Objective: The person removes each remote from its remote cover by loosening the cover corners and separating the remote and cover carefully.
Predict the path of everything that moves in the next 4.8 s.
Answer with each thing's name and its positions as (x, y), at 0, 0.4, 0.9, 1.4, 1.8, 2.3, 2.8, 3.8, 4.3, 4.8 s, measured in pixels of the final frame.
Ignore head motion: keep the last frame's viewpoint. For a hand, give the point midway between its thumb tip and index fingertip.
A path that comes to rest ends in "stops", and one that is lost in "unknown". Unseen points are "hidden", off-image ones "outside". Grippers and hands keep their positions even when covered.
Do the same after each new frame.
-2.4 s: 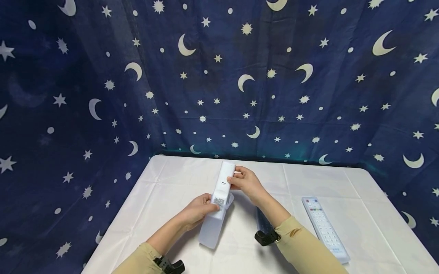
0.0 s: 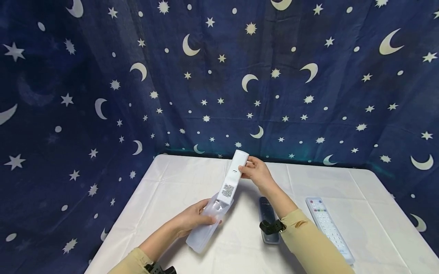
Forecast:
small white remote control: (233, 177) (238, 171) (238, 173) (234, 181) (219, 198) (217, 204) (218, 206) (221, 208) stops
translucent silicone remote cover: (209, 224) (206, 219) (200, 212) (190, 205) (188, 201) stops
left hand: (218, 211) (212, 209) (206, 200) (192, 196) (189, 192) (191, 191) (189, 192) (189, 183) (212, 181) (237, 195)
right hand: (241, 164) (248, 160) (247, 165) (239, 180) (225, 202) (217, 216) (219, 219) (233, 208) (255, 194) (273, 196)

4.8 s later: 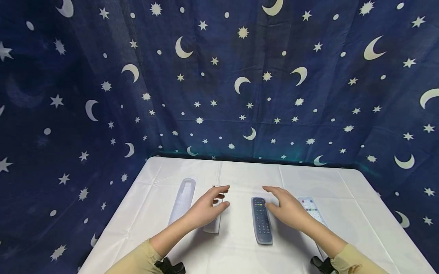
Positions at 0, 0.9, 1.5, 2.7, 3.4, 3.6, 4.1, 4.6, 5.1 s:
black remote control: (261, 221) (261, 221) (263, 221) (265, 215) (263, 203) (263, 200) (263, 196) (262, 198) (263, 202)
translucent silicone remote cover: (261, 221) (261, 221) (263, 221) (265, 215) (264, 203) (264, 200) (263, 196) (263, 198) (264, 202)
left hand: (231, 196) (251, 215) (254, 218) (256, 215) (254, 202) (253, 201) (253, 198) (250, 201) (254, 203)
right hand: (266, 196) (274, 213) (273, 216) (269, 213) (267, 202) (267, 199) (267, 198) (267, 200) (267, 204)

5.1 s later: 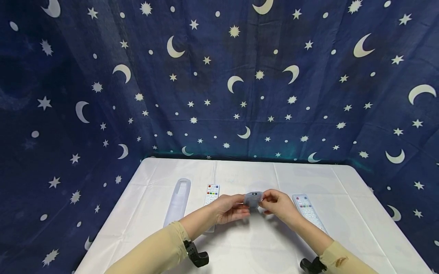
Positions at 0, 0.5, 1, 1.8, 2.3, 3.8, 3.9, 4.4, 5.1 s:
black remote control: (253, 200) (256, 211) (253, 210) (251, 203) (251, 203) (253, 206) stops
translucent silicone remote cover: (253, 200) (256, 211) (253, 211) (251, 203) (251, 204) (253, 207) stops
left hand: (249, 201) (252, 211) (249, 209) (248, 202) (249, 192) (250, 188) (250, 188) stops
right hand: (261, 202) (264, 206) (261, 203) (258, 200) (259, 201) (260, 187) stops

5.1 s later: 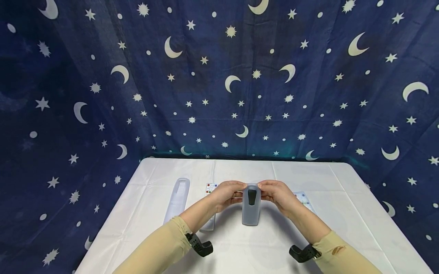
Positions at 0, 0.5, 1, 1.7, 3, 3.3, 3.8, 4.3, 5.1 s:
left hand: (250, 188) (250, 189) (249, 190) (250, 190) (251, 194) (251, 195) (250, 195) (247, 197) (248, 203)
right hand: (258, 187) (259, 187) (259, 188) (259, 189) (259, 190) (260, 192) (259, 194) (261, 198) (260, 205)

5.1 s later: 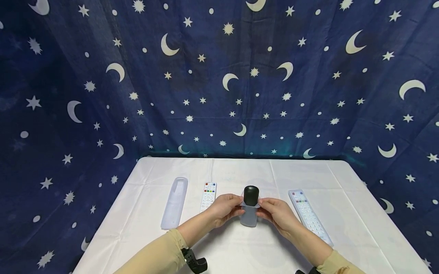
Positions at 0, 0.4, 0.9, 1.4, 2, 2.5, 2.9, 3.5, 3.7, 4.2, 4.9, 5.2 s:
right hand: (258, 204) (259, 203) (259, 203) (260, 206) (260, 209) (260, 208) (259, 211) (259, 212) (258, 210) (262, 184) (254, 183) (256, 181)

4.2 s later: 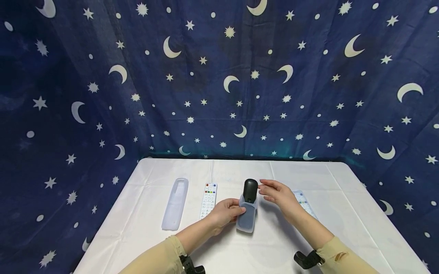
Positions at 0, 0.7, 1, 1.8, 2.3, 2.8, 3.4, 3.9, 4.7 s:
black remote control: (248, 203) (249, 202) (251, 200) (253, 198) (253, 197) (252, 195) (254, 193) (252, 195) (251, 194)
left hand: (247, 209) (248, 207) (246, 207) (244, 216) (244, 219) (249, 215) (251, 225) (247, 198) (244, 203)
right hand: (262, 184) (255, 183) (256, 182) (260, 179) (260, 179) (260, 176) (262, 175) (259, 178) (258, 180)

